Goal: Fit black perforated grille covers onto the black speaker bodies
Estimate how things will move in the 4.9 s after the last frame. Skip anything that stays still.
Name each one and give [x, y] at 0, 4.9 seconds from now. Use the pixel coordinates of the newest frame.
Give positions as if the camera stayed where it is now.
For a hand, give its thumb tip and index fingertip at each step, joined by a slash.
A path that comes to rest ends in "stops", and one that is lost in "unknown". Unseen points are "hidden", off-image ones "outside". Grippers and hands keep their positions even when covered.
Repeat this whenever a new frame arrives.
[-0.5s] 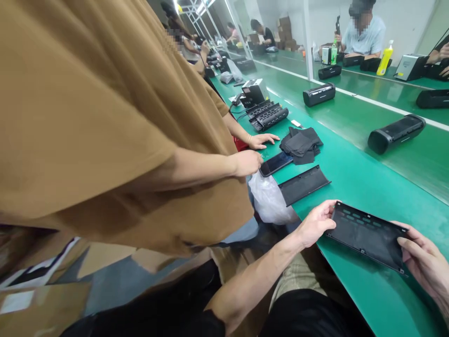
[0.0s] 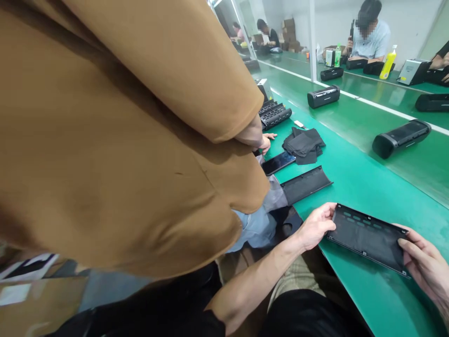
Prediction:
black curved grille cover with mesh lining: [368, 238] [390, 210]
black speaker body: [401, 138] [402, 207]
left hand: [337, 232]/[343, 213] [341, 208]/[347, 174]
right hand: [395, 237]/[392, 227] [386, 233]/[411, 183]

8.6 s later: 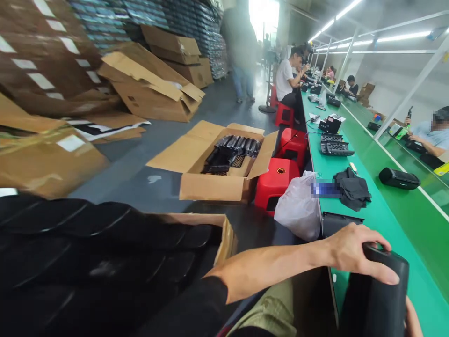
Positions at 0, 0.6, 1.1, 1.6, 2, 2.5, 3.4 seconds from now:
black curved grille cover with mesh lining: [365, 300] [389, 309] [409, 317] stops
black curved grille cover with mesh lining: [340, 224] [345, 231] [345, 302] [332, 326] [332, 332] [328, 331] outside
black speaker body: [380, 295] [401, 309] [419, 321] stops
left hand: [402, 279]/[391, 256] [345, 218]/[343, 224] [342, 273]/[340, 276] [338, 302]/[336, 299] [340, 307]/[337, 302] [338, 304]/[335, 303] [326, 281]/[344, 318]

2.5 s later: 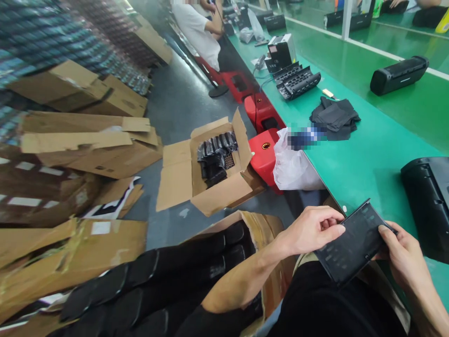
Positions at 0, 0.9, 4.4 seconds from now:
black curved grille cover with mesh lining: [415, 206] [415, 206] [403, 203]
black curved grille cover with mesh lining: [351, 243] [349, 252] [387, 225]
black speaker body: [428, 204] [428, 204] [413, 206]
left hand: [345, 230]/[345, 227] [338, 212]/[361, 229] [373, 195]/[388, 166]
right hand: [375, 223]/[373, 225] [374, 223]/[374, 216] [399, 195]/[418, 150]

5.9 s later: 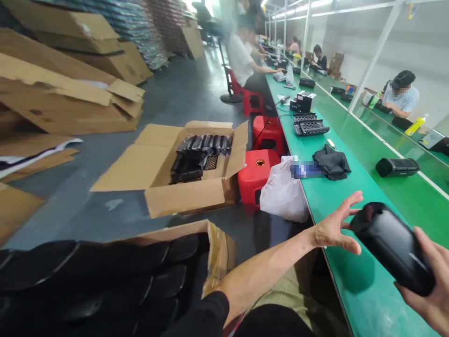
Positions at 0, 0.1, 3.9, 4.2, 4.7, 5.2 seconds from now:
black speaker body: [393, 247] [377, 242] hidden hidden hidden hidden
black perforated grille cover: [311, 128] [311, 128] [312, 114] [342, 112] [361, 247] [362, 214]
black mesh fabric sheet: hidden hidden hidden hidden [325, 166] [330, 155]
left hand: [366, 253]/[364, 198] [366, 259]/[367, 201] [309, 121]/[306, 127] [327, 125]/[325, 131] [333, 178]/[332, 178] [331, 152]/[326, 157]

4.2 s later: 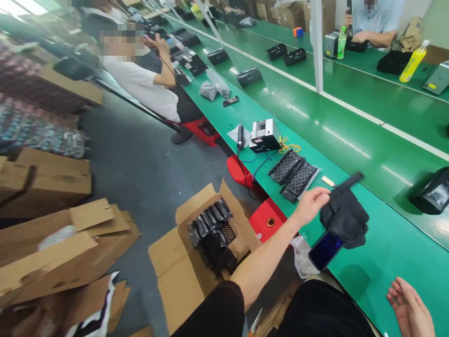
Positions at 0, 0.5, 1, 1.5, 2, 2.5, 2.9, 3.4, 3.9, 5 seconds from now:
black perforated grille cover: [345, 185] [418, 292] [417, 291] [439, 297] [439, 297] [439, 297] [439, 297] [430, 290] outside outside
black mesh fabric sheet: hidden [345, 212] [348, 215] [386, 251] [404, 276] [428, 300] [421, 298] [412, 289] [448, 303] outside
left hand: [330, 196]/[329, 195] [361, 229]/[360, 227] [348, 211]/[344, 216] [389, 245]/[375, 246] [415, 276]/[393, 269] [414, 294]/[429, 266] [407, 287]/[403, 284] [391, 265]/[389, 256] [437, 278]/[413, 263] [437, 283]/[419, 262]
right hand: [404, 279]/[399, 282] [439, 304]/outside [429, 285]/[427, 285] [397, 250]/[389, 249] [417, 269]/[408, 270] [441, 289]/[427, 294] [447, 297]/[435, 300] [441, 294]/[439, 291] outside outside

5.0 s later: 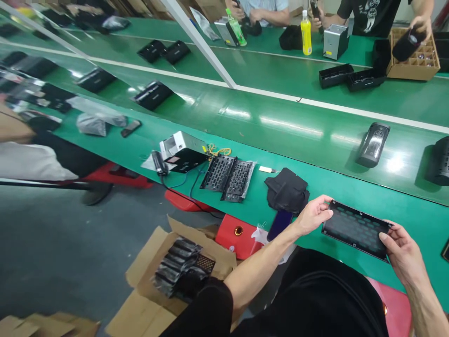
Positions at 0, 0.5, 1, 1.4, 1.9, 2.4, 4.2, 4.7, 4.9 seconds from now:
black speaker body: [373, 144] [373, 144] [373, 144] [373, 144] [373, 144] [373, 144] [367, 139] [360, 172] [358, 178]
black perforated grille cover: [357, 229] [359, 227] [361, 226] [361, 224] [361, 220] [359, 212] [319, 161] [328, 177] [332, 191]
black mesh fabric sheet: [357, 230] [358, 229] [359, 229] [359, 228] [359, 225] [358, 219] [326, 171] hidden hidden
left hand: [336, 214]/[333, 204] [337, 217]/[334, 204] [339, 218]/[334, 204] [337, 217]/[335, 204] [337, 214]/[335, 202] [337, 209]/[335, 199] [310, 157]/[340, 162] [331, 160]/[359, 164] [336, 162]/[362, 168]
right hand: [379, 231]/[383, 225] [381, 228]/[384, 223] [383, 225]/[386, 225] [384, 223]/[386, 224] [386, 219]/[387, 221] [385, 212]/[385, 215] [362, 136]/[372, 135] [351, 173]/[376, 143] [350, 179]/[376, 146]

